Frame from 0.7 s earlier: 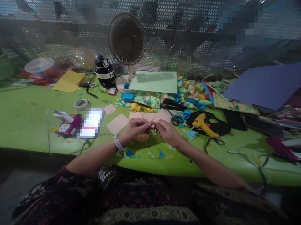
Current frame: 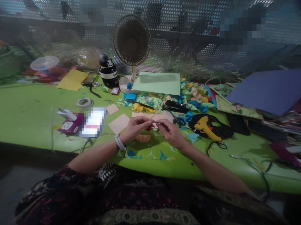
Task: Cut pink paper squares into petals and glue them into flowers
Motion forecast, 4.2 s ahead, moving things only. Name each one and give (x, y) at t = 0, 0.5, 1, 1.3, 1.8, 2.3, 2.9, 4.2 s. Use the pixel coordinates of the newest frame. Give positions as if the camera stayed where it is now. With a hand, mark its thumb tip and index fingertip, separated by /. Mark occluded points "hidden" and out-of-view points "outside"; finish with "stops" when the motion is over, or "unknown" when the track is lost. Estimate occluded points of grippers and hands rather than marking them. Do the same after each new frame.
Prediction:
right hand: (157, 125)/(154, 124) (158, 126)/(154, 125) (156, 128)/(154, 128) (158, 127)/(155, 126) (159, 126)/(156, 126) (156, 129)/(155, 130) (155, 129)/(153, 126) (155, 130)/(154, 127)

